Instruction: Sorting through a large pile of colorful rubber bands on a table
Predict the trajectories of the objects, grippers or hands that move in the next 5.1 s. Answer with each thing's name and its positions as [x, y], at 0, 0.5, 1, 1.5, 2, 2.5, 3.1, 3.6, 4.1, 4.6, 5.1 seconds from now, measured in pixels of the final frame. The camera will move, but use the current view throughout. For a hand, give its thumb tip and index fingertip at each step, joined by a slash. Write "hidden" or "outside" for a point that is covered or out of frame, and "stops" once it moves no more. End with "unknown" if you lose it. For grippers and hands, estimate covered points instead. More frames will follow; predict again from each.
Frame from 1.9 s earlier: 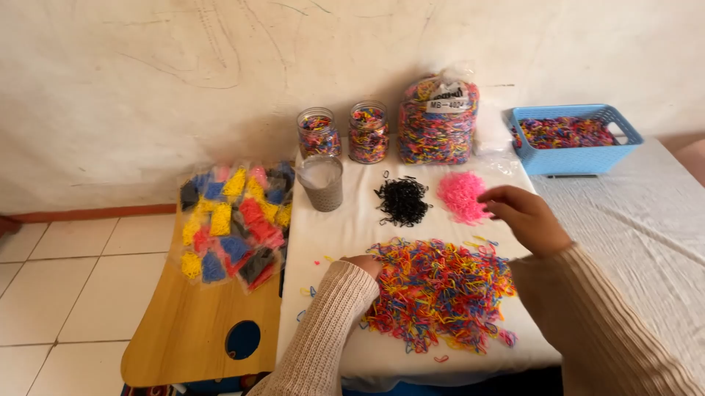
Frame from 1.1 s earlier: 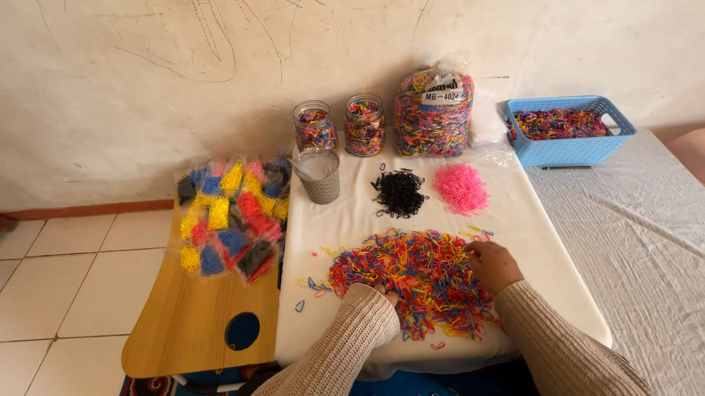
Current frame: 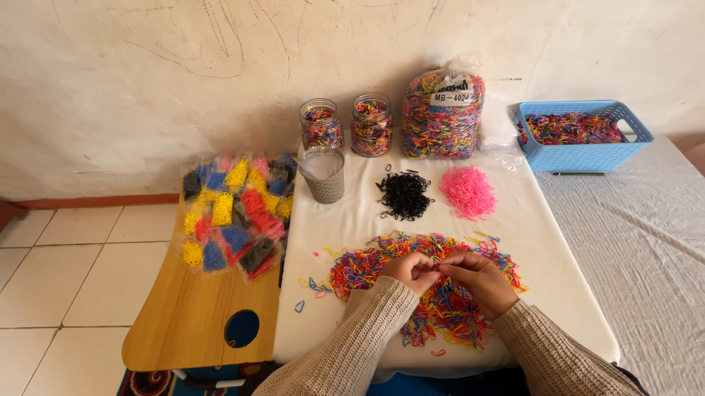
pile of multicolored rubber bands: [430, 291] [426, 284] [424, 283] [419, 283] stops
left hand: [437, 276]/[433, 268] [392, 295]/[389, 288] [407, 326]/[417, 298] [352, 291]/[353, 278] [372, 294]/[369, 287] [384, 295]/[376, 296] [392, 292]/[392, 290] [382, 285]/[390, 277] [371, 293]/[369, 296] [371, 290]/[372, 297] [372, 297]/[370, 295]
right hand: [444, 269]/[441, 265] [472, 247]/[470, 242] [440, 273]/[435, 269] [475, 248]/[464, 243] [428, 278]/[411, 278] [430, 282]/[416, 282] [419, 281]/[417, 283] [429, 272]/[421, 274] [425, 280]/[424, 284] [424, 266]/[419, 278] [419, 294]/[417, 291]

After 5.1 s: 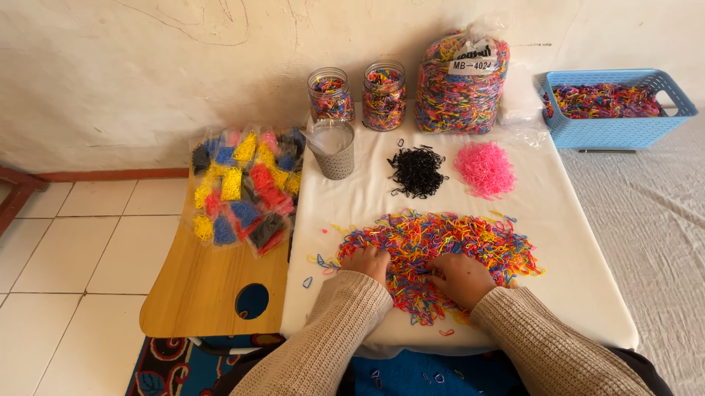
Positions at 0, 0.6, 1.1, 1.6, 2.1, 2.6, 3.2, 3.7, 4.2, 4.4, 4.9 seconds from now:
left hand: [382, 275]/[379, 273] [388, 278]/[385, 274] [397, 267]/[395, 266] [398, 267]/[398, 265] [401, 266]/[401, 264] [401, 265]/[402, 263] [420, 250]/[418, 246] [423, 247]/[419, 244] [425, 250]/[421, 245] stops
right hand: [430, 273]/[427, 270] [440, 257]/[434, 262] [442, 253]/[440, 259] [427, 262]/[422, 262] [431, 262]/[426, 260] [434, 257]/[432, 254] [439, 242]/[435, 249] [439, 251]/[442, 236] [446, 251]/[433, 246] [443, 251]/[434, 241] [448, 248]/[432, 244]

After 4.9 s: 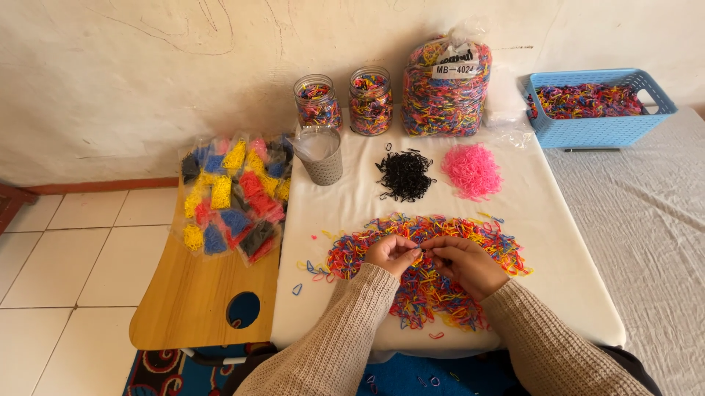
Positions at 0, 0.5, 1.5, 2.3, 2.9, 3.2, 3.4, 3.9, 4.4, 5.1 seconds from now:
left hand: [418, 251]/[415, 246] [410, 259]/[415, 250] [348, 255]/[348, 245] [376, 258]/[369, 246] [343, 260]/[346, 250] [342, 268]/[349, 247] [330, 260]/[335, 239] [360, 284]/[366, 268] [437, 351]/[445, 305] [356, 272]/[367, 261]
right hand: [438, 251]/[422, 247] [438, 240]/[435, 241] [422, 146]/[427, 129] [436, 277]/[430, 263] [418, 273]/[418, 262] [444, 259]/[434, 248] [470, 248]/[455, 231] [438, 259]/[436, 255] [446, 247]/[449, 248] [396, 274]/[376, 271]

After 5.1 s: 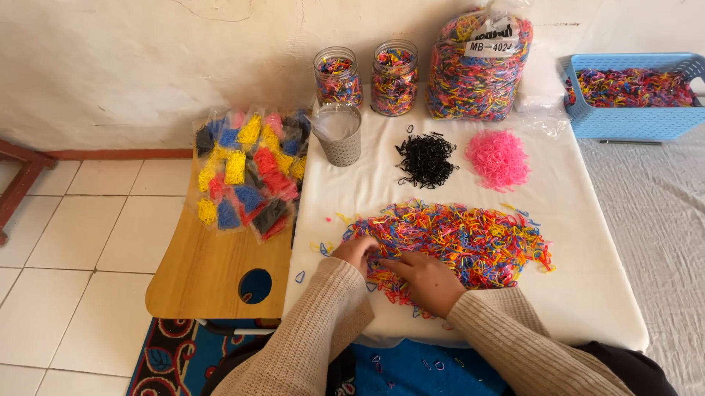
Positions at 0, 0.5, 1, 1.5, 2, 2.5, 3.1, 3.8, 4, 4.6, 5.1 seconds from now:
pile of multicolored rubber bands: [445, 252] [440, 251] [442, 251] [438, 253] [438, 253] [438, 253] [430, 260] stops
left hand: [365, 259]/[378, 248] [375, 266]/[369, 260] [382, 262]/[376, 256] [388, 254]/[388, 249] [396, 251]/[391, 243] [395, 246]/[392, 237] [387, 239]/[387, 232] [420, 293]/[451, 261] [410, 288]/[421, 270] [414, 287]/[427, 254] [409, 276]/[400, 267]
right hand: [408, 265]/[387, 261] [426, 244]/[417, 240] [393, 257]/[394, 253] [408, 249]/[409, 248] [412, 252]/[401, 249] [413, 253]/[409, 251] [443, 188]/[438, 185] [519, 208]/[511, 194] [513, 261]/[511, 238] [442, 312]/[435, 268] [477, 253]/[469, 249]

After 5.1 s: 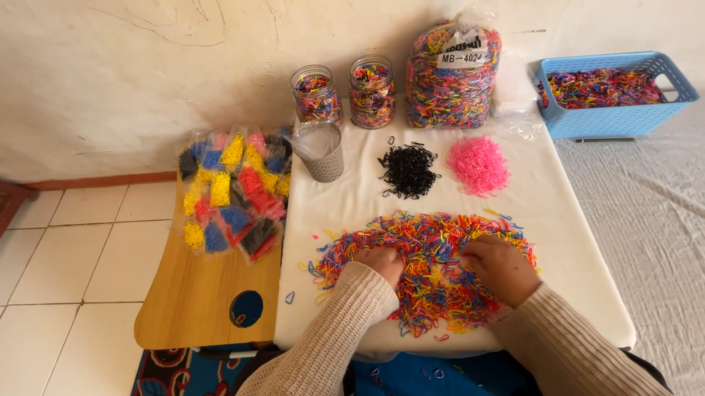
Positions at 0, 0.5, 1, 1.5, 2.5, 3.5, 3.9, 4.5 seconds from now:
pile of multicolored rubber bands: [424, 265] [425, 265] [426, 266] [425, 265] [425, 267] [425, 267] [425, 268] [403, 265]
left hand: [401, 286]/[392, 277] [407, 281]/[407, 270] [379, 293]/[388, 284] [400, 273]/[390, 281] [413, 263]/[412, 255] [402, 263]/[410, 250] [408, 260]/[404, 260] [434, 313]/[446, 279]
right hand: [466, 259]/[458, 255] [446, 259]/[445, 256] [439, 267]/[433, 268] [446, 249]/[443, 253] [440, 261]/[437, 252] [439, 253]/[438, 253] [444, 241]/[444, 242] [434, 163]/[432, 156]

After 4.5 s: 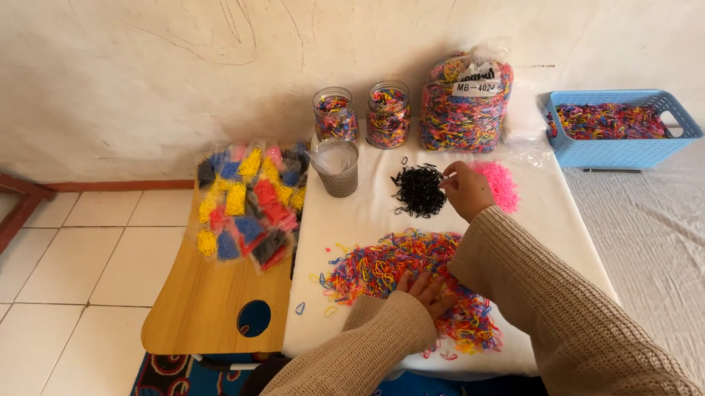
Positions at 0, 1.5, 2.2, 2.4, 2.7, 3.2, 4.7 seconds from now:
pile of multicolored rubber bands: [414, 282] [431, 285] [431, 285] [429, 285] [428, 283] [426, 281] [431, 284]
left hand: [444, 331]/[456, 298] [388, 285]/[387, 280] [372, 292]/[369, 292] [398, 285]/[402, 282] [441, 349]/[443, 306] [396, 318]/[432, 287] [437, 278]/[431, 281]
right hand: [448, 184]/[446, 178] [468, 304]/[463, 306] [467, 316]/[470, 311] [477, 299]/[479, 294] [479, 282]/[482, 284] [451, 332]/[457, 332] [493, 265]/[486, 258]

